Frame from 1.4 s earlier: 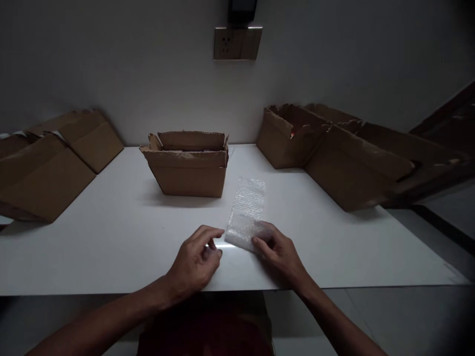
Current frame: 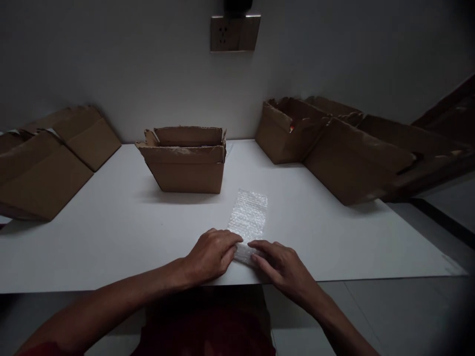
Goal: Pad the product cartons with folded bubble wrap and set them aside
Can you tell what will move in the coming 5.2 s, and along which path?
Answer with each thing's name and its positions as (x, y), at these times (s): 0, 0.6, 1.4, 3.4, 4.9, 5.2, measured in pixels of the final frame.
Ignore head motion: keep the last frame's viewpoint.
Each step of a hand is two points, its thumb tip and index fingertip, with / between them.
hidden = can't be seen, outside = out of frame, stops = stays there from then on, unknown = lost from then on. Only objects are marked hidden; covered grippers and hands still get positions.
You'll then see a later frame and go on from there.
cardboard carton with white and purple packs: (185, 161) (185, 161) (185, 161) (180, 202) (187, 201) (187, 201)
bubble wrap sheet: (247, 225) (246, 236) (243, 241) (268, 174) (197, 184) (202, 189)
left hand: (233, 246)/(246, 243) (227, 253)/(239, 241) (231, 241)/(234, 226) (158, 219)/(167, 220) (158, 175)/(165, 176) (195, 189)/(199, 183)
right hand: (255, 254)/(247, 247) (256, 255)/(247, 247) (249, 257)/(246, 240) (270, 184)/(272, 170) (219, 183)/(212, 191) (216, 186)/(212, 190)

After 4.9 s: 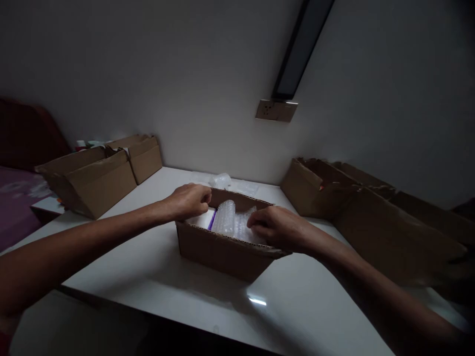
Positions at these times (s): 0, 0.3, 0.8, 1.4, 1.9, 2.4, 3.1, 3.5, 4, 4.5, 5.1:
cardboard carton with white and purple packs: (230, 237) (230, 237) (230, 237) (230, 237) (230, 237) (230, 237) (238, 230) (209, 207) (192, 204) (161, 172) (159, 161)
bubble wrap sheet: (236, 222) (241, 228) (237, 230) (240, 226) (246, 230) (231, 225) (238, 217) (209, 193) (191, 197) (164, 161) (160, 149)
left hand: (204, 206)/(209, 208) (237, 227)/(238, 222) (227, 238)/(238, 231) (227, 228)/(230, 214) (232, 238)/(235, 238) (195, 220)/(195, 221) (208, 233)/(202, 204) (184, 216)/(177, 195) (165, 229)/(151, 205) (165, 205)/(155, 194) (167, 191)/(164, 183)
right hand: (258, 226)/(249, 232) (254, 229)/(247, 231) (252, 234)/(244, 235) (259, 228)/(251, 233) (262, 231)/(261, 238) (266, 230)/(270, 236) (264, 252)/(263, 233) (244, 225)/(244, 209) (216, 208)/(217, 200) (165, 200)/(171, 185) (164, 185)/(167, 179)

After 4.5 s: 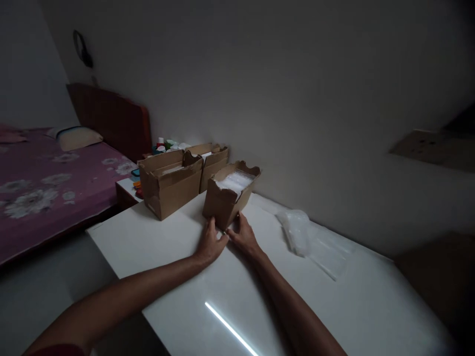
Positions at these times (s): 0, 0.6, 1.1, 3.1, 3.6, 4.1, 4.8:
cardboard carton with white and purple packs: (231, 194) (227, 179) stops
cardboard carton with red snack bags: (438, 277) (438, 277) (438, 277) (258, 307) (290, 304) (320, 319) (373, 322)
bubble wrap sheet: (235, 182) (230, 165) hidden hidden hidden hidden hidden
bubble wrap sheet: (331, 253) (331, 253) (331, 253) (331, 253) (363, 276) outside outside
left hand: (226, 235)/(216, 215) (227, 216)/(225, 204) (230, 228)/(224, 214) (223, 312)/(216, 297) (267, 326)/(255, 316) (274, 333)/(265, 307) (259, 327)/(253, 299)
right hand: (224, 226)/(233, 209) (223, 205)/(227, 198) (286, 322)/(286, 308) outside/(371, 345) (388, 331)/(372, 326) outside outside

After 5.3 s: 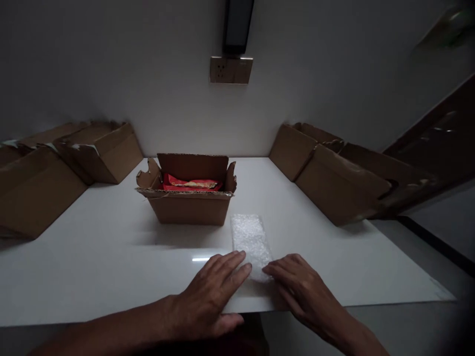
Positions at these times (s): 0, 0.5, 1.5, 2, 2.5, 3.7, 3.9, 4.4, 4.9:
cardboard carton with red snack bags: (189, 192) (189, 192) (189, 192) (189, 192) (189, 192) (189, 192) (189, 192) (223, 190) (78, 207)
bubble wrap sheet: (252, 245) (244, 249) (219, 272) (240, 244) hidden (183, 192) (183, 192) (215, 194) (82, 196)
left hand: (237, 316)/(252, 270) (234, 265)/(239, 245) (210, 277)/(202, 244) (195, 248)/(191, 212) (152, 209)/(163, 197) (146, 196)/(137, 172) (145, 207)/(132, 183) (192, 210)/(186, 194) (65, 248)/(44, 236)
right hand: (279, 277)/(262, 274) (263, 289)/(253, 274) (236, 278)/(230, 271) (254, 257)/(244, 243) unknown

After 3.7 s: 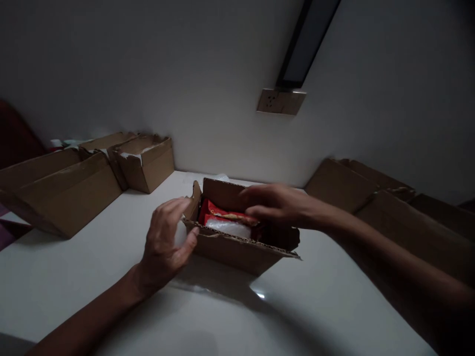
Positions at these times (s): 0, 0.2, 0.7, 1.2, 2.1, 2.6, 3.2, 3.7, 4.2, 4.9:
cardboard carton with red snack bags: (237, 232) (237, 232) (274, 233) (116, 219) (100, 200) stops
bubble wrap sheet: (229, 227) (229, 227) (263, 236) (123, 208) (108, 181) (108, 181) (108, 181) (108, 181) (108, 181) hidden
bubble wrap sheet: hidden hidden hidden (214, 197) (216, 198) (258, 196) (258, 199) (247, 188) (246, 186) (247, 192)
left hand: (192, 227)/(192, 202) (183, 234)/(173, 205) (236, 251)/(226, 226) (98, 266)/(80, 244) (107, 265)/(109, 254) (161, 247)/(166, 238) (207, 188)/(200, 180) (222, 198)/(219, 186) unknown
right hand: (253, 216)/(248, 211) (314, 230)/(309, 227) (298, 259)/(294, 258) (158, 214)/(160, 201) (195, 216)/(197, 209) (247, 219)/(247, 219) (259, 212)/(269, 203) (251, 197)/(253, 191) (251, 196)/(253, 190) (244, 207)/(250, 193)

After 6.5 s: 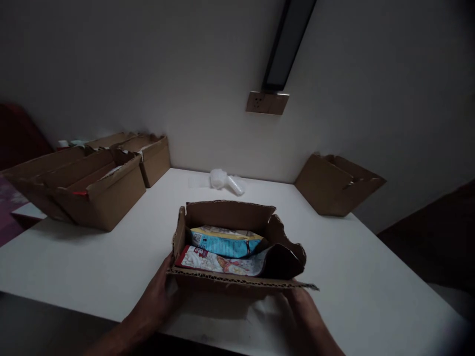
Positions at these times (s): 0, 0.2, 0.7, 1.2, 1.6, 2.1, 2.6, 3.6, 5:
cardboard carton with blue and white snack bags: (237, 252) (202, 229) (191, 223) (191, 221) (208, 210) (222, 201) stops
bubble wrap sheet: (235, 185) (235, 185) (239, 185) (265, 217) (264, 225) (272, 252) (266, 260) (267, 289) (252, 293)
left hand: (185, 281)/(182, 253) (180, 255)/(171, 236) (173, 245)/(161, 229) (172, 248)/(163, 233) (190, 235)/(179, 221) (201, 224)/(191, 207) (197, 230)/(187, 210) (246, 309)/(259, 290) (242, 298)/(244, 256)
right hand: (291, 278)/(267, 265) (252, 253)/(235, 241) (240, 196)/(244, 185) (275, 226)/(269, 217) (256, 222)/(256, 214) (276, 261)/(271, 247) (274, 281)/(269, 260) (274, 318)/(261, 301) (262, 308)/(257, 296)

